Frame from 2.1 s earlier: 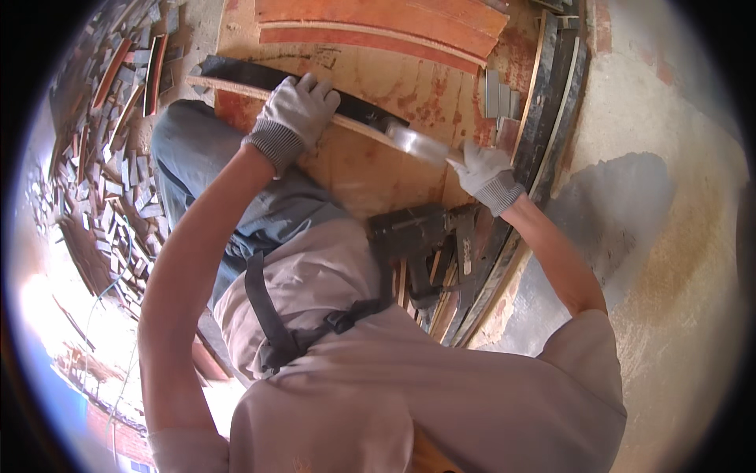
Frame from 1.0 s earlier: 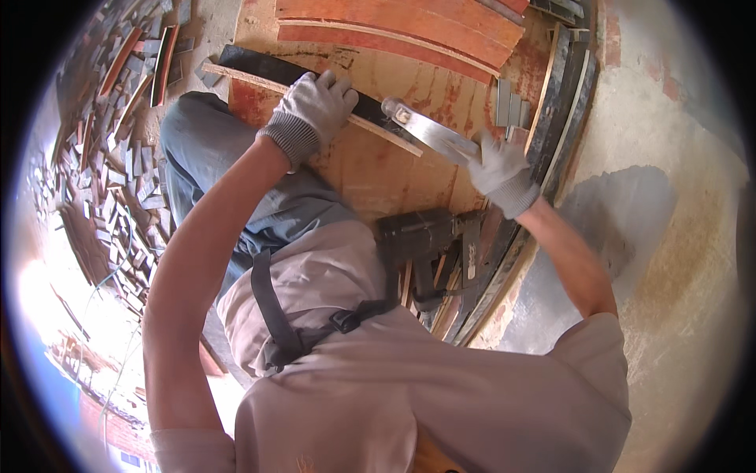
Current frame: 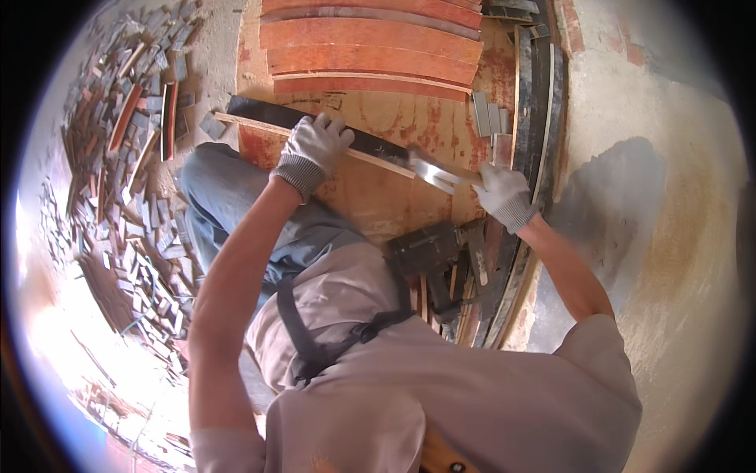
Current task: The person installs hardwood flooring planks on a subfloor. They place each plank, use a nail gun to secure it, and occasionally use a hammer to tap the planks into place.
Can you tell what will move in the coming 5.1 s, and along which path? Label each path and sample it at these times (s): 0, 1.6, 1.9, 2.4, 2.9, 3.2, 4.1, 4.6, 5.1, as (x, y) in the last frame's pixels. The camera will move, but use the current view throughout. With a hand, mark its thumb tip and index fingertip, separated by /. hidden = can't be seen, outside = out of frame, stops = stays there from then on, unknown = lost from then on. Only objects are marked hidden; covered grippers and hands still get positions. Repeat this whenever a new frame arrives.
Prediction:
claw hammer: (449, 174) hidden (476, 205) stops
black plank assembly: (319, 134) (180, 128) stops
orange plank: (372, 61) (372, 61) (372, 61) (355, 106) (404, 129) (421, 125) (357, 136) (352, 137) (348, 146)
dark red plank: hidden hidden hidden (373, 85) (345, 146) (347, 144) (352, 130) (356, 122) (353, 131)
left hand: (336, 146)/(339, 139) (160, 110)/(137, 103) (267, 59)/(250, 40) (256, 119)/(234, 93) (264, 154)/(262, 122) (266, 159)/(270, 126) (249, 124)/(240, 126) (253, 135)/(243, 127) (250, 146)/(238, 135)
right hand: (477, 189)/(486, 181) (439, 159)/(451, 141) (463, 61)/(481, 51) (452, 122)/(476, 106) (488, 158)/(486, 150) (516, 167)/(511, 160) (453, 140)/(459, 134) (442, 139)/(447, 134) (444, 144)/(446, 141)

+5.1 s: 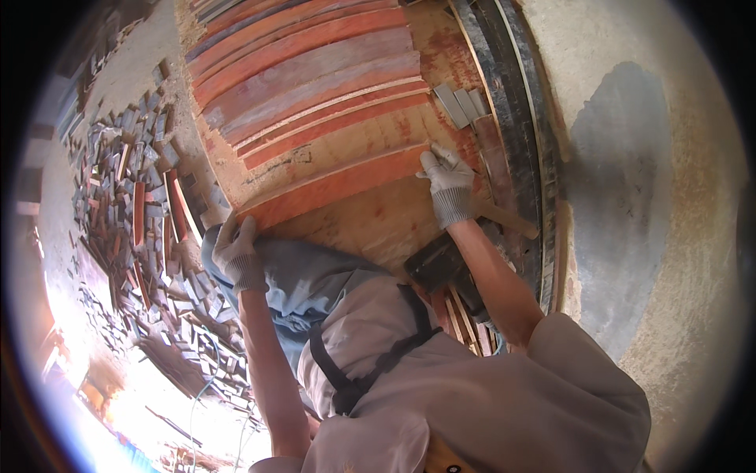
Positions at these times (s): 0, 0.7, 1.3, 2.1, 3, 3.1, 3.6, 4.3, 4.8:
gray nail gun: (443, 266) (443, 266) (443, 266) (443, 266) (443, 266) (447, 260) (473, 271) (494, 183) (493, 186)
orange plank: (334, 187) (334, 189) (333, 189) (334, 189) (356, 183) stops
dark red plank: (332, 173) (333, 175) (329, 175) (331, 175) (365, 160) stops
left hand: (247, 219)/(235, 212) (242, 223)/(232, 216) (249, 221)/(238, 214) (245, 218)/(236, 216) (351, 172)/(345, 170) stops
right hand: (424, 151)/(428, 145) (422, 153)/(426, 148) (423, 148)/(427, 148) (420, 147)/(425, 149) (445, 202)/(458, 181) (453, 267)/(477, 229) (469, 290)/(484, 261) (480, 216)/(488, 241) (480, 220)/(486, 240)

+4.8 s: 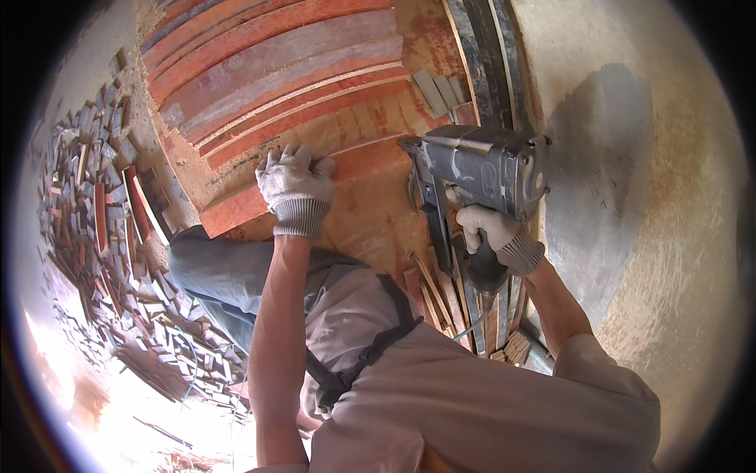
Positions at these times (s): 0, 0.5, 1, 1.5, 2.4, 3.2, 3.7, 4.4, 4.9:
gray nail gun: (475, 180) (443, 182) (442, 190) (453, 214) (411, 218) (394, 216) (446, 201) (442, 220) (366, 233)
orange plank: (331, 169) (300, 187) (299, 182) (344, 157) (344, 153) (337, 157) (343, 152) (303, 182) (133, 283)
dark red plank: (343, 150) (319, 158) (298, 165) (339, 183) (333, 180) (324, 183) (351, 168) (294, 161) hidden
left hand: (325, 163)/(319, 161) (327, 161)/(320, 159) (220, 195)/(203, 211) (276, 211)/(266, 198) (303, 221)/(283, 190) (308, 217)/(286, 188) (307, 215)/(282, 190) (227, 241)/(208, 220) (167, 214)/(154, 198)
right hand: (462, 215)/(468, 235) (435, 224)/(428, 226) (430, 225)/(435, 246) (436, 245)/(444, 267) (400, 250)/(404, 262) (389, 246)/(398, 263) (436, 224)/(444, 247) (427, 248)/(437, 219) (404, 120)/(414, 107)

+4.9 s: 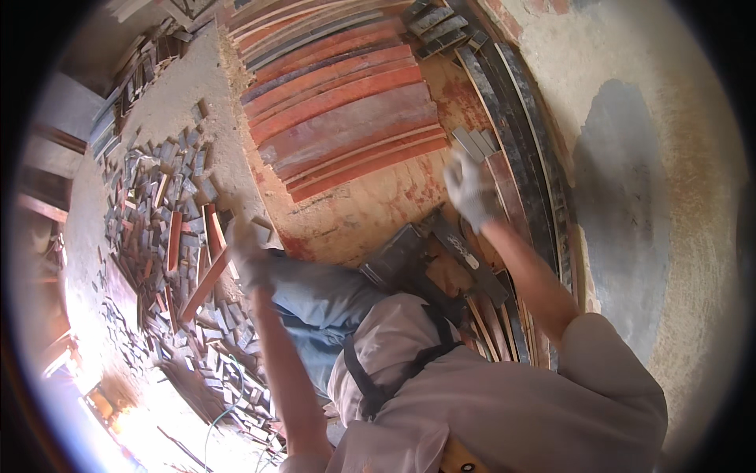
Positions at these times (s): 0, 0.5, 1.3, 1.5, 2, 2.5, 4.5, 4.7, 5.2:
orange plank: (207, 284) (229, 280) stops
purplish-brown plank: (369, 167) (366, 199) (370, 212) (380, 212) (372, 201) (367, 210) (379, 217) stops
red plank: (365, 154) (362, 186) (367, 198) (370, 187) (368, 187) (363, 196) (381, 199) (384, 195) hidden
left hand: (249, 236)/(239, 222) (297, 226)/(279, 220) (297, 231)/(285, 225) (294, 224)/(278, 225) (282, 229)/(281, 229) (291, 238)/(281, 235) (375, 210)/(368, 204) (372, 207)/(368, 204) (371, 204)/(366, 202)
right hand: (445, 170)/(453, 159) (441, 175)/(447, 163) (444, 180)/(450, 170) (452, 185)/(452, 177) (449, 161)/(449, 152) (441, 176)/(441, 170) (439, 184)/(442, 184) (443, 192)/(451, 182) (415, 289)/(439, 247)

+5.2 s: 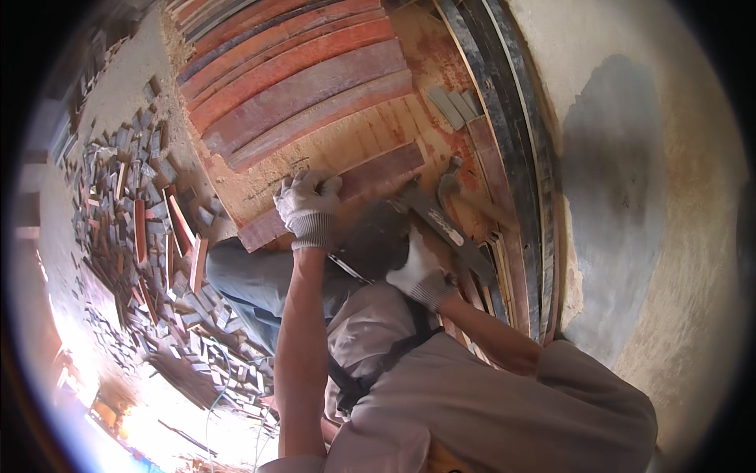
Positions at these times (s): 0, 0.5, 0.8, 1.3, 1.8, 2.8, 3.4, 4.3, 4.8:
gray nail gun: (390, 239) (486, 176) (482, 171) (474, 171) (456, 173) (458, 201) (429, 218) (415, 223) (452, 186)
purplish-brown plank: (345, 189) (336, 191) (331, 190) (323, 195) (309, 204) (311, 212) (348, 191) (351, 180) (343, 189)
red plank: hidden hidden hidden hidden hidden (338, 165) (367, 191) (381, 166) (374, 179)
left hand: (334, 180)/(330, 178) (335, 179)/(331, 178) (335, 180)/(332, 180) (336, 178)/(331, 177) (338, 177)/(332, 176) (271, 211)/(275, 231) (336, 226)/(325, 211) (344, 224)/(325, 206) (314, 204)/(323, 202)
right hand: (389, 268)/(414, 221) (476, 211)/(486, 230) (475, 205)/(484, 223) (470, 214)/(466, 220) (448, 214)/(438, 210) (447, 232)/(453, 252) (423, 250)/(436, 268) (415, 258)/(422, 268) (447, 220)/(448, 232)

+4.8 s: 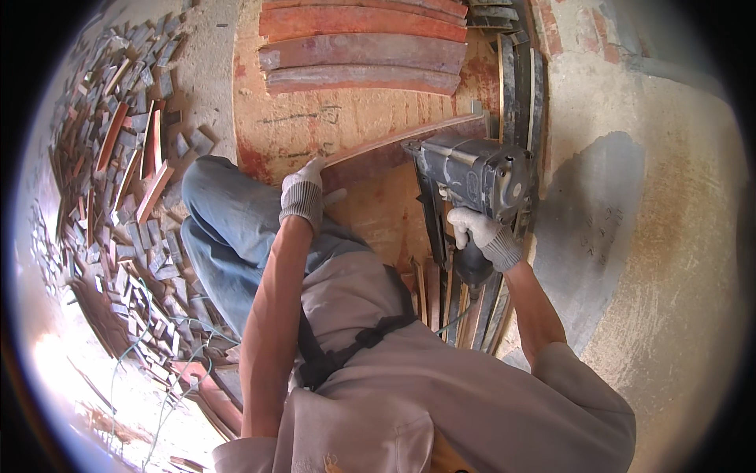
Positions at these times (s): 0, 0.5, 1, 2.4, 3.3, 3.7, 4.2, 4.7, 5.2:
gray nail gun: (467, 183) (405, 216) (380, 221) stops
purplish-brown plank: (399, 136) (282, 161) (127, 130) stops
red plank: (392, 155) (269, 146) (125, 165) hidden hidden hidden hidden hidden hidden
grayish-pink plank: (363, 77) (363, 77) (363, 77) (421, 163) (361, 165) (356, 156) (353, 152) stops
grayish-purple plank: (361, 51) (361, 51) (361, 51) (359, 112) (345, 142) (350, 143) (349, 141) (344, 139) (348, 128)
left hand: (323, 157)/(327, 161) (169, 204)/(172, 181) (238, 111)/(215, 89) (248, 137)/(251, 126) (245, 145)/(241, 129) (238, 145)/(237, 132) (249, 144)/(241, 136) (256, 151)/(242, 138) (255, 153)/(243, 140)
right hand: (449, 213)/(446, 225) (398, 249)/(421, 209) (447, 105)/(472, 86) (508, 166)/(500, 152) (462, 169)/(452, 164) (453, 164)/(446, 155) (437, 170)/(434, 156) (424, 129)/(438, 130) (436, 123)/(445, 117)

